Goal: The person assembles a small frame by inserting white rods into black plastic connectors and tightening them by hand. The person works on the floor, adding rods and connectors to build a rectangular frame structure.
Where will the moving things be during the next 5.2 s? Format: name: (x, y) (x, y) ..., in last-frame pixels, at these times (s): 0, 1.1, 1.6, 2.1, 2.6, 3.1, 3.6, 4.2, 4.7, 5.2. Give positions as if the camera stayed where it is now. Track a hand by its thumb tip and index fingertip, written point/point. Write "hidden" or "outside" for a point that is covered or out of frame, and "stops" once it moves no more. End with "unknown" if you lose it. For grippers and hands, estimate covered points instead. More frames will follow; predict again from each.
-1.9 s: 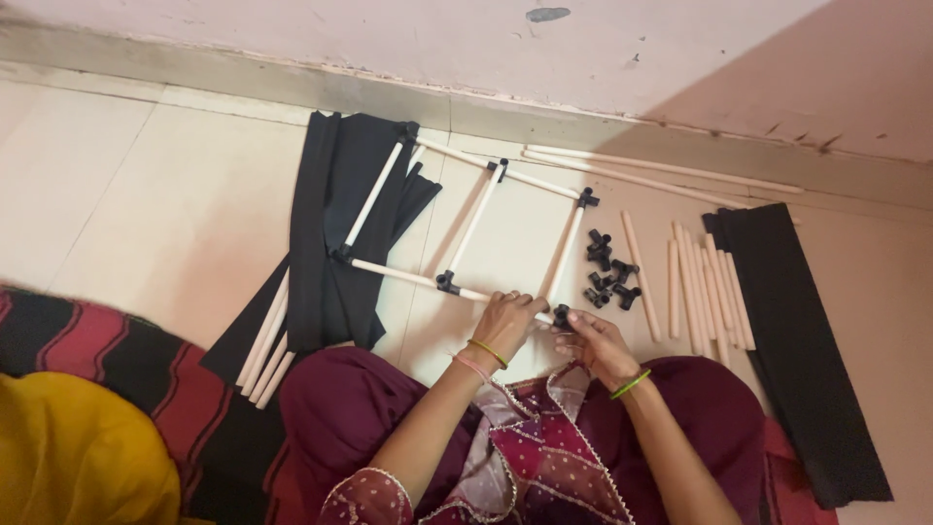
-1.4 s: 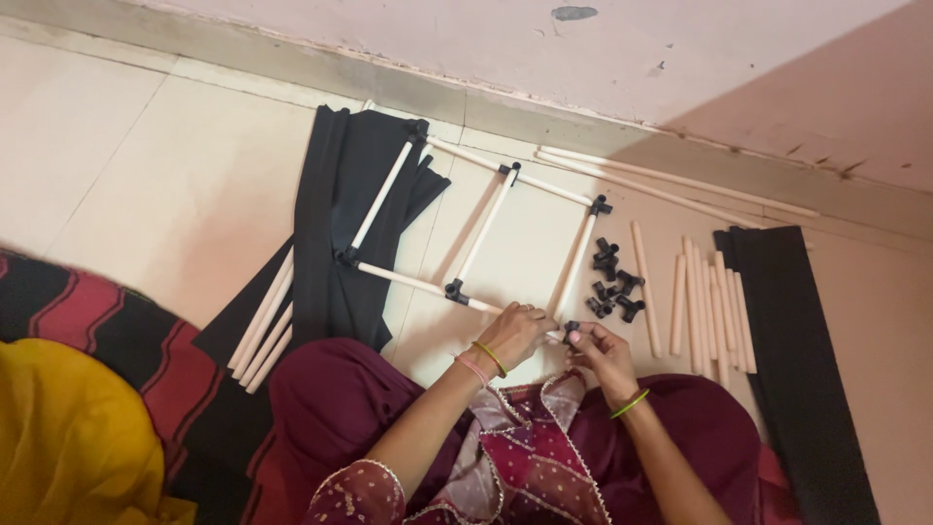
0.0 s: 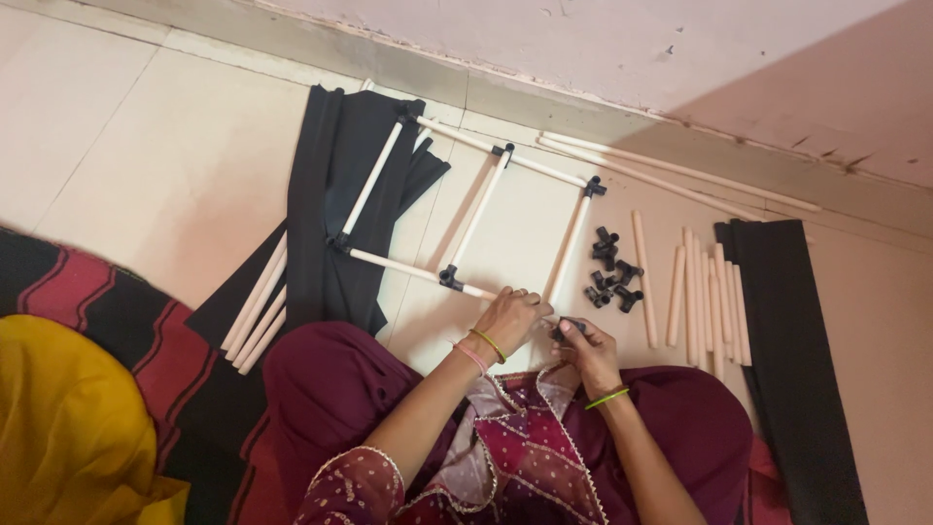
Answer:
black plastic connector: (566, 331) (570, 323) (574, 331) (570, 327) (570, 327) (573, 333) (568, 331) (597, 319) (619, 302) (610, 303)
left hand: (540, 324)/(546, 315) (542, 326)/(551, 313) (544, 330)/(547, 319) (544, 329)/(548, 318) (543, 329)/(546, 320) (543, 328)/(548, 318) (544, 329)/(544, 319) (547, 329)/(544, 318) (524, 319)/(532, 313) (460, 263)/(458, 252)
right hand: (565, 326)/(555, 323) (558, 335)/(559, 320) (560, 336)/(564, 316) (571, 342)/(564, 324) (561, 330)/(560, 316) (569, 336)/(567, 318) (584, 317)/(566, 330) (583, 326)/(596, 301) (611, 319)/(637, 306) (614, 324)/(642, 302)

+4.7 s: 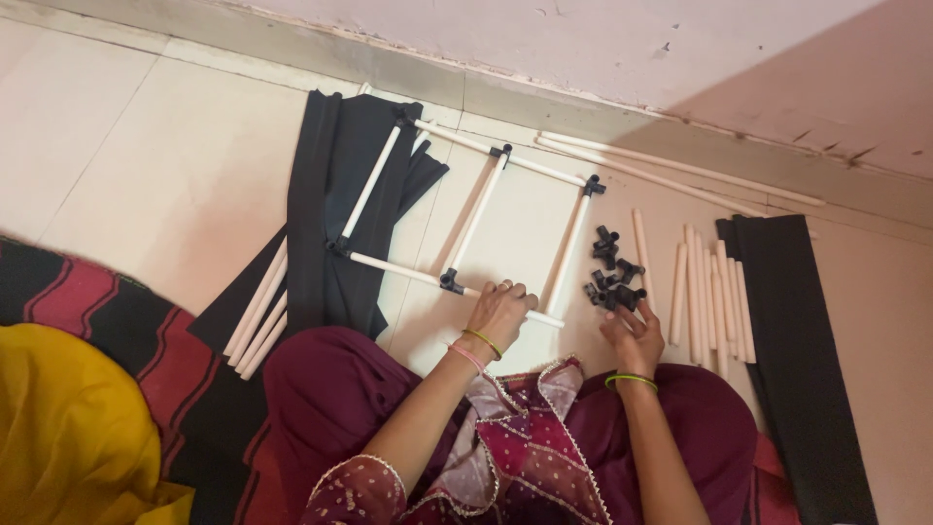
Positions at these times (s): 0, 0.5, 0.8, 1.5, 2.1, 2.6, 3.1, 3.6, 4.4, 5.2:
frame of white rods and black connectors: (471, 141) (464, 148) (461, 149) (453, 152) (449, 157) (448, 156) (445, 158) (448, 156) (447, 155) (454, 151)
short white rod: (513, 308) (507, 309) (508, 309) (499, 304) (501, 298) (499, 291) (500, 290) (497, 294) (528, 271) (702, 295)
long white rod: (571, 254) (564, 258) (562, 260) (559, 257) (557, 263) stops
left hand: (523, 318)/(531, 312) (457, 263)/(455, 252) (442, 271)/(428, 258) (461, 276)/(437, 275) (453, 260)/(438, 266) (453, 254)/(439, 264) (452, 255)/(439, 265) (451, 255)/(437, 265) (449, 255)/(436, 263) (451, 269)/(434, 271)
right hand: (611, 317)/(637, 302) (614, 321)/(642, 299) (574, 321)/(584, 297) (485, 301)/(485, 303) (489, 304)/(486, 292) (482, 295)/(491, 292) (492, 298)/(496, 289) (488, 294)/(499, 307) (535, 286)/(543, 273) (700, 324)/(697, 301)

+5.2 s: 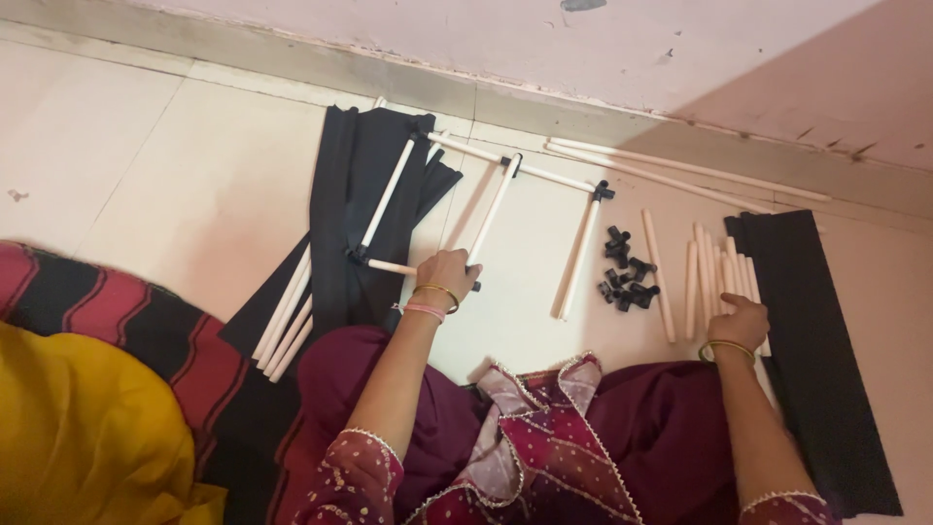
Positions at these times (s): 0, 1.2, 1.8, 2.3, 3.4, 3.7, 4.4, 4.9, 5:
frame of white rods and black connectors: (481, 153) (496, 123) (515, 183) (515, 173) (561, 91) (534, 100) (587, 118) (572, 124) (575, 123)
long white rod: (494, 210) (526, 183) (541, 196) (537, 198) (558, 185) (519, 187) (547, 218) (540, 210) (541, 211)
long white rod: (582, 260) (590, 247) (634, 282) (635, 276) (574, 262) (552, 276) (562, 290) (557, 306) (553, 305)
left hand: (481, 267)/(464, 270) (501, 254)/(489, 252) (523, 265)/(518, 261) (511, 237)/(507, 262) (472, 230)/(461, 207) (435, 229)/(431, 207) (440, 226)/(446, 211) stops
right hand: (729, 318)/(724, 295) (547, 266)/(548, 255) (528, 247)/(520, 242) (522, 265)/(522, 262) (526, 236)/(528, 229) (505, 225)/(501, 203) (486, 243)/(478, 238) stops

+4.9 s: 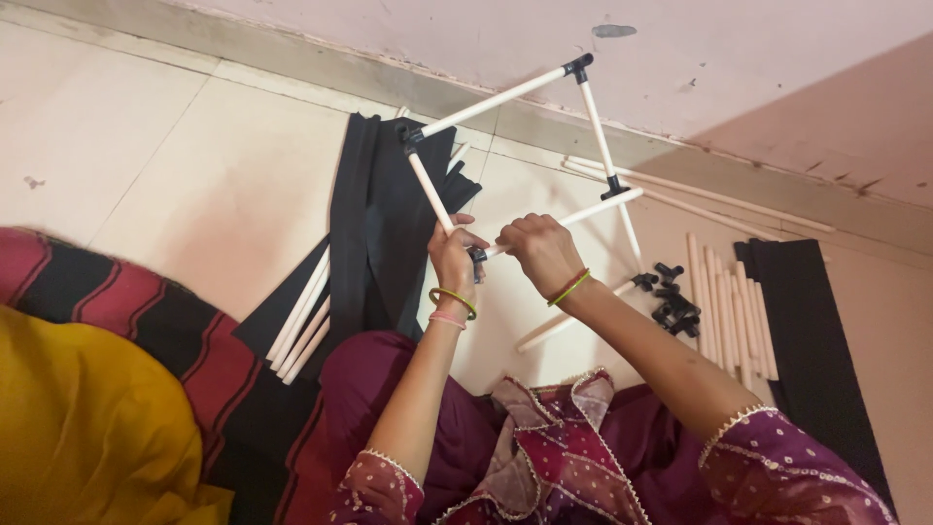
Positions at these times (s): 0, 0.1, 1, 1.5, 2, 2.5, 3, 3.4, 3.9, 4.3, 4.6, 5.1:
long white rod: (566, 222) (567, 223) (561, 233) (558, 232) (555, 234) (555, 233) (551, 238) (548, 241) (554, 239) (553, 231) (554, 236) (553, 239)
long white rod: (577, 316) (574, 316) (571, 317) (576, 322) (576, 327) (575, 328) (578, 337) stops

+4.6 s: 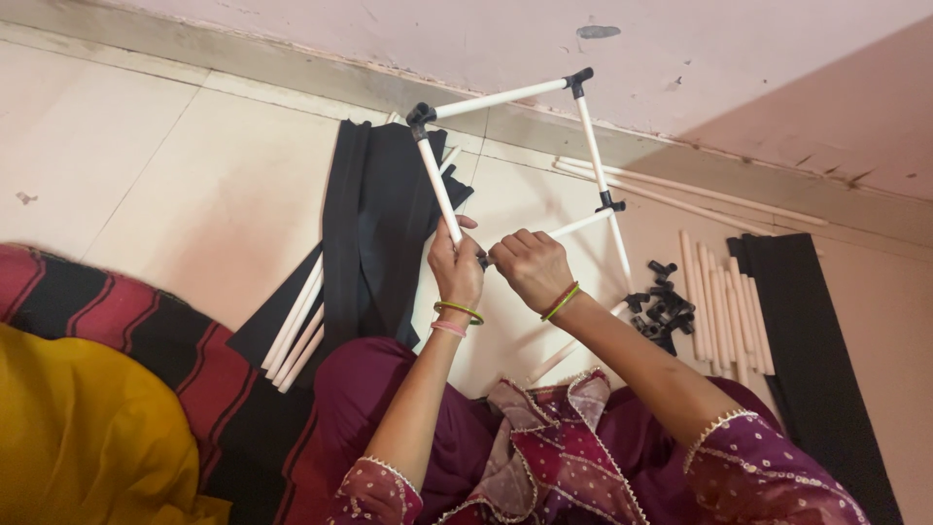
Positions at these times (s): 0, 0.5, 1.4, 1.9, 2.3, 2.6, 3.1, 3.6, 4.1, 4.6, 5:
long white rod: (551, 236) (550, 239) (552, 238) (552, 248) (556, 247) (559, 246) (565, 245) (696, 246) (724, 283) (716, 287) (709, 287)
right hand: (496, 260)/(502, 260) (501, 264)/(488, 255) (498, 269)/(484, 252) (498, 267)/(498, 258) (497, 268)/(500, 253) (497, 277)/(497, 260) (568, 234)/(578, 221) (760, 273)/(769, 270) (770, 329)/(766, 325) (742, 330)/(741, 326) (720, 336)/(723, 328)

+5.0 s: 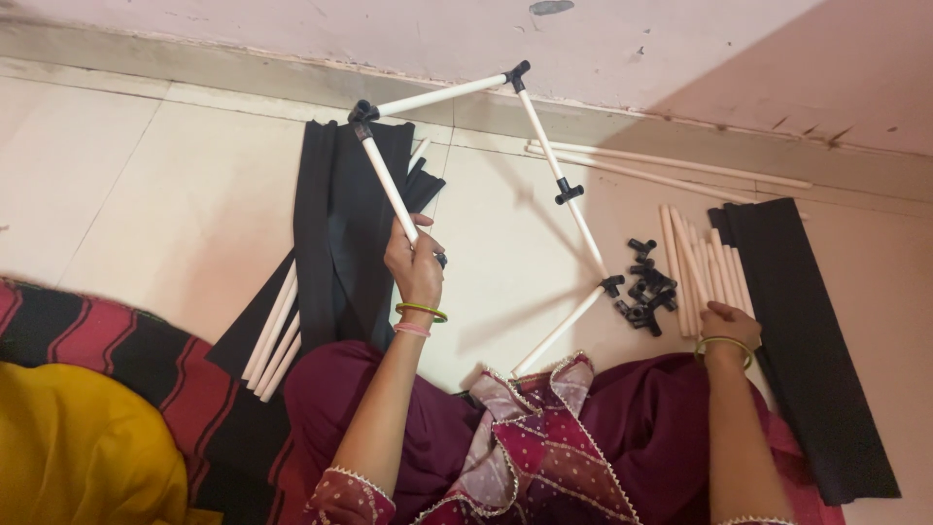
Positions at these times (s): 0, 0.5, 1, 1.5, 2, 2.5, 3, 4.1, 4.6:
frame of white rods and black connectors: (547, 149) (546, 150) (542, 151) (536, 159) (521, 179) (516, 176) (515, 141) (493, 79) (420, 172)
long white rod: (558, 331) (558, 332) (559, 331) (560, 329) (563, 332) (555, 324) (580, 270) (562, 262) (540, 291)
left hand: (423, 239)/(430, 222) (422, 239)/(430, 223) (422, 238)/(429, 221) (423, 242)/(429, 226) (426, 246)/(413, 232) (424, 229)/(369, 223) (445, 243)/(405, 209) (426, 212)/(463, 199) (395, 208)/(432, 189)
right hand: (708, 315)/(711, 307) (697, 319)/(705, 310) (619, 315)/(622, 305) (578, 318)/(568, 315) (576, 318)/(574, 310) (563, 315)/(571, 298) (586, 253)/(586, 233) (537, 256)/(515, 227) (514, 284)/(507, 257)

